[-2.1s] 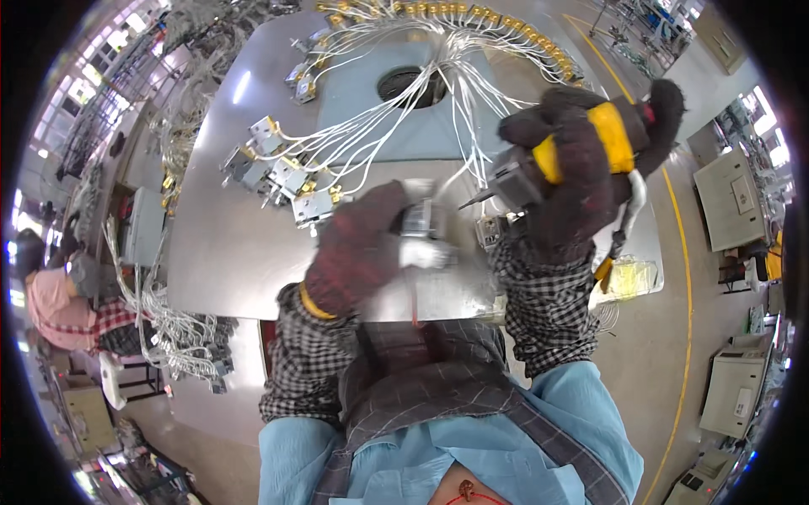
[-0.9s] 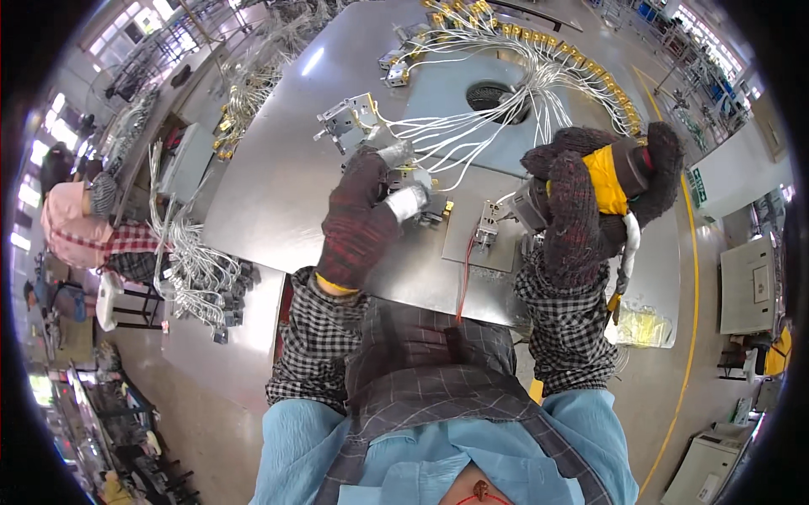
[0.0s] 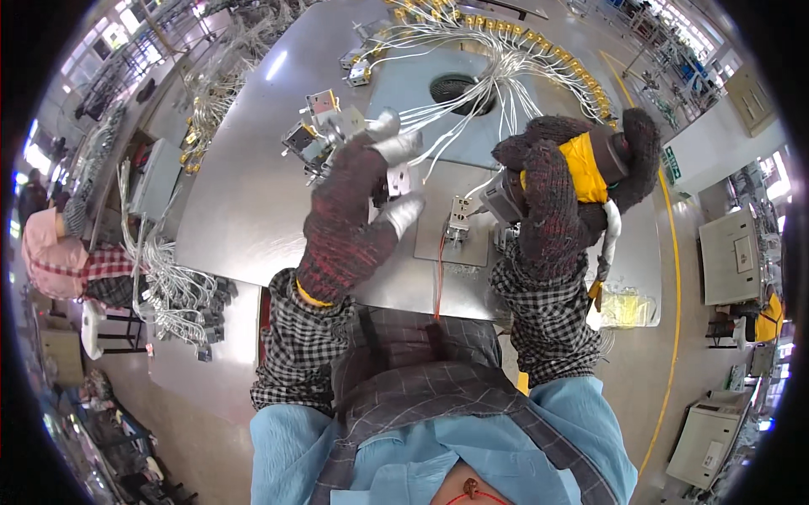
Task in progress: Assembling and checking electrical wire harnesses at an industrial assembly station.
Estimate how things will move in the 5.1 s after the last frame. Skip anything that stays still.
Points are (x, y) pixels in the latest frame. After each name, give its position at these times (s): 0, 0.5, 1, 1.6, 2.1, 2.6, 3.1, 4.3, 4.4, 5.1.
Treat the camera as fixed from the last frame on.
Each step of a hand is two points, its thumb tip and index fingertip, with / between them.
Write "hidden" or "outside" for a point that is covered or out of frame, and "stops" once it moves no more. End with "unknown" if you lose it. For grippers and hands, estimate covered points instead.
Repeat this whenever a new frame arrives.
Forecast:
electric screwdriver with yellow tape: (569, 172) (589, 173) (589, 179) (576, 182) (587, 155) (592, 168) (591, 168) (613, 165) (620, 168) (564, 159)
metal thermostat with white lead: (459, 218) (506, 233) hidden hidden hidden hidden hidden hidden hidden hidden
metal thermostat with white lead: (398, 183) (450, 218) (460, 218) (456, 230) (456, 230) (488, 226) hidden hidden hidden hidden
metal thermostat with white lead: hidden (357, 164) (357, 164) hidden hidden (453, 202) (456, 206) (497, 218) (504, 219) hidden
metal thermostat with white lead: hidden hidden hidden hidden hidden hidden (360, 163) (469, 206) (474, 208) (462, 210)
left hand: (411, 206)/(404, 139) (469, 247)/(462, 176) (466, 247)/(459, 197) (410, 219)/(402, 180) (436, 195)/(428, 175) (474, 230)/(472, 167) (470, 240)/(457, 188) (458, 233)/(458, 175) (464, 234)/(465, 177) (453, 237)/(447, 182)
right hand: (539, 153)/(634, 112) (587, 142)/(654, 114) (603, 164)/(602, 118) (575, 172)/(567, 137) (567, 136)/(561, 115) (591, 145)/(614, 112) (593, 147)/(663, 124) (584, 138)/(652, 108) (598, 139)/(660, 111) (537, 146)/(597, 94)

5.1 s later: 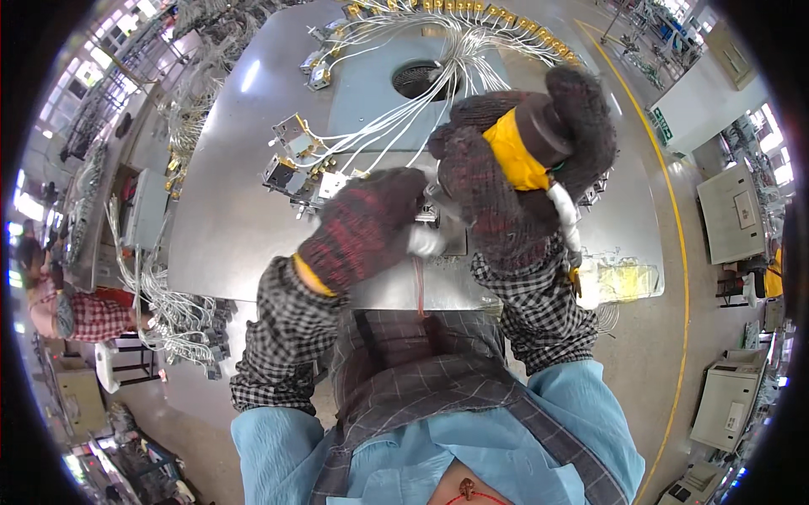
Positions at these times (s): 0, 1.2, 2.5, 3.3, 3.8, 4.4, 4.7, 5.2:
electric screwdriver with yellow tape: (518, 149) (588, 143) (532, 146) (580, 141) (560, 151) (547, 154) stops
metal thermostat with white lead: (429, 212) (483, 224) (488, 222) (488, 222) (488, 222) (488, 222) hidden hidden
metal thermostat with white lead: (334, 184) (429, 204) (429, 206) (463, 208) (451, 208) (457, 217) stops
metal thermostat with white lead: hidden (318, 196) (360, 229) (428, 222) (421, 205) (434, 205) stops
metal thermostat with white lead: hidden hidden hidden (324, 202) (324, 202) (324, 202) (324, 202) (360, 195)
left hand: (426, 240)/(413, 184) (441, 226)/(431, 172) (376, 249)/(368, 193) (448, 263)/(429, 185) (443, 244)/(424, 181) (454, 244)/(431, 186) (346, 146)/(318, 91) (389, 214)/(376, 165)
right hand: (483, 140)/(550, 70) (576, 110)/(661, 89) (472, 129)/(561, 62) (561, 118)/(620, 75) (494, 151)/(492, 103) (528, 137)/(566, 86) (503, 133)/(585, 81) (511, 141)/(605, 74)

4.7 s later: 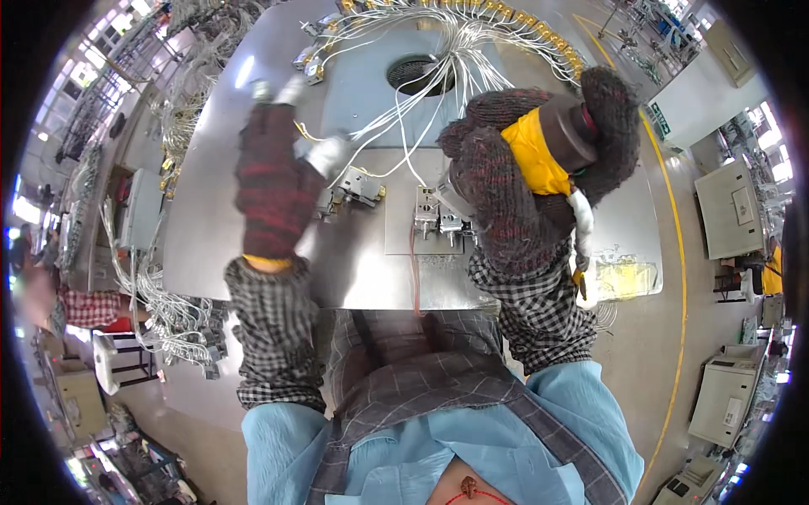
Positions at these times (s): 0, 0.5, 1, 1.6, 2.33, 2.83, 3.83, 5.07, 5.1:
electric screwdriver with yellow tape: (537, 151) (540, 154) (467, 183) (570, 201) (551, 140) (533, 143) (527, 154) stops
metal thermostat with white lead: (326, 202) (350, 196) (373, 216) (394, 226) (428, 206) (416, 211) (416, 211) hidden hidden
metal thermostat with white lead: hidden hidden hidden hidden (318, 188) (318, 188) (362, 191) (423, 207) (423, 207)
left hand: (336, 144)/(307, 89) (381, 214)/(368, 163) (394, 254)/(388, 188) (403, 274)/(414, 197) (454, 251)/(430, 184) (338, 159)/(313, 100) (370, 221)/(365, 159) (374, 206)/(345, 137) (358, 200)/(329, 138)
right hand: (497, 131)/(584, 78) (506, 141)/(606, 71) (467, 210)/(451, 156) (557, 200)/(561, 148) (518, 127)/(564, 61) (490, 121)/(575, 63) (495, 170)/(509, 107) (447, 145)/(469, 80) (442, 145)/(463, 81)

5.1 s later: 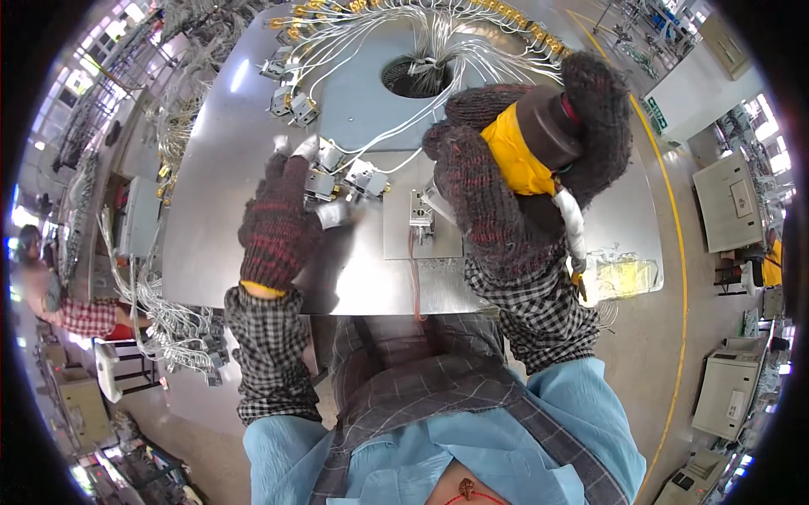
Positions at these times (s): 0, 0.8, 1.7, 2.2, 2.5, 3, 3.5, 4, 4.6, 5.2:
electric screwdriver with yellow tape: (521, 149) (523, 152) (577, 144) (511, 156) (507, 158) (484, 158) (505, 151) (522, 153) (551, 142) (511, 151)
metal thermostat with white lead: (321, 186) (373, 212) (409, 205) (423, 210) (421, 215) (422, 214) (422, 214) (422, 214) hidden hidden
metal thermostat with white lead: (368, 179) hidden hidden hidden hidden (383, 199) (389, 211) (371, 184) (419, 202) (420, 214)
metal thermostat with white lead: (329, 157) (329, 157) (329, 157) (329, 157) (329, 157) (329, 157) (329, 157) (329, 157) (329, 157) (366, 190)
left hand: (355, 204)/(324, 142) (394, 237)/(386, 187) (434, 233)/(419, 180) (438, 241)/(414, 193) (431, 243)/(407, 198) (375, 224)/(379, 172) (392, 238)/(381, 181) (362, 199)/(366, 164) (429, 240)/(404, 188) (382, 212)/(384, 144)
right hand: (439, 148)/(458, 81) (482, 144)/(544, 70) (547, 132)/(607, 85) (474, 146)/(595, 48) (439, 153)/(500, 81) (422, 159)/(446, 118) (483, 141)/(475, 104) (453, 144)/(518, 81) (533, 115)/(600, 64) (463, 140)/(520, 74)

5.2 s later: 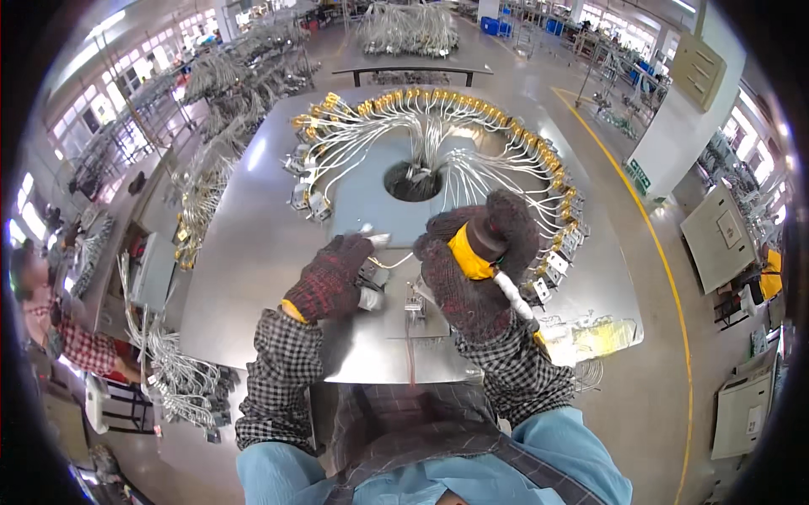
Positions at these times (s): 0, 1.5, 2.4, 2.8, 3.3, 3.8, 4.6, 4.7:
electric screwdriver with yellow tape: (473, 250) (499, 244) (486, 277) (481, 274) (450, 347) (570, 280) (519, 214) (520, 213)
metal thermostat with white lead: (370, 280) (417, 295) stops
bundle of white-wired thermostats: (329, 145) (329, 145) (325, 128) (306, 146) (297, 229) (312, 223) stops
metal thermostat with white lead: hidden hidden hidden hidden (372, 318) (352, 312) (389, 298) (393, 301)
left hand: (384, 299)/(386, 242) (438, 327)/(411, 280) (399, 146)/(394, 107) (364, 159)/(369, 148) (407, 183)/(394, 174) (378, 285)/(375, 241) (394, 322)/(390, 280) (396, 325)/(392, 282)
right hand: (440, 245)/(479, 192) (471, 227)/(525, 172) (454, 271)/(479, 225) (444, 269)/(436, 251) (428, 352)/(428, 308) (558, 266)/(568, 237) (493, 196)/(533, 158) (494, 196)/(537, 157)

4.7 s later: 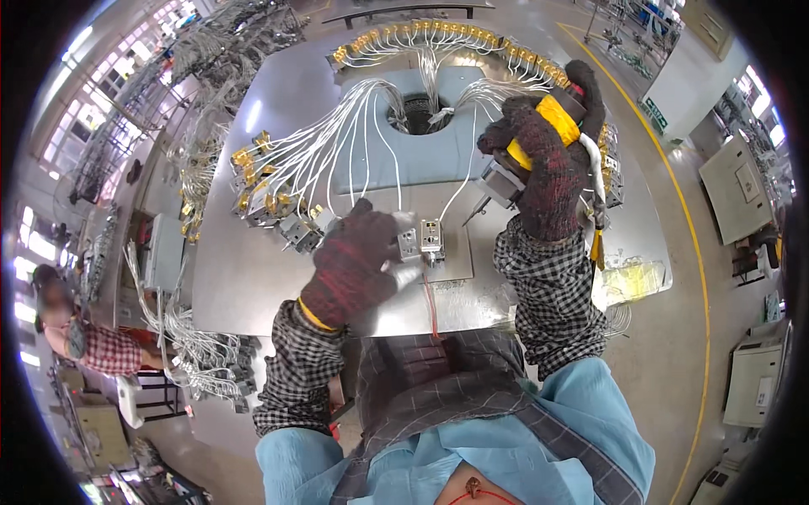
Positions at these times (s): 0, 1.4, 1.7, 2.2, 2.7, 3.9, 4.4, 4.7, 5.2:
electric screwdriver with yellow tape: (544, 136) (521, 177) (517, 179) (509, 180) (512, 177) (626, 152) (614, 146) (564, 144) (533, 159)
metal thermostat with white lead: (407, 242) (436, 239) (436, 239) (436, 239) (436, 239) (436, 239) (436, 239) hidden hidden
metal thermostat with white lead: hidden (375, 270) (377, 267) (367, 261) (399, 265) (499, 204) (480, 195) (401, 238) (438, 235)
metal thermostat with white lead: hidden hidden hidden hidden hidden (362, 244) (362, 244) (379, 248) (417, 244)
left hand: (412, 269)/(404, 221) (346, 274)/(366, 241) (363, 248)/(367, 211) (384, 260)/(347, 217) (412, 291)/(403, 232) (505, 229)/(491, 174) (494, 220)/(467, 186) (412, 267)/(405, 216) (446, 264)/(433, 214)
right hand: (513, 116)/(557, 76) (470, 168)/(506, 104) (473, 172)/(531, 100) (459, 188)/(504, 116) (449, 182)/(492, 114) (623, 122)/(683, 124) (605, 114)/(657, 107) (551, 118)/(609, 81) (485, 176)/(530, 97)

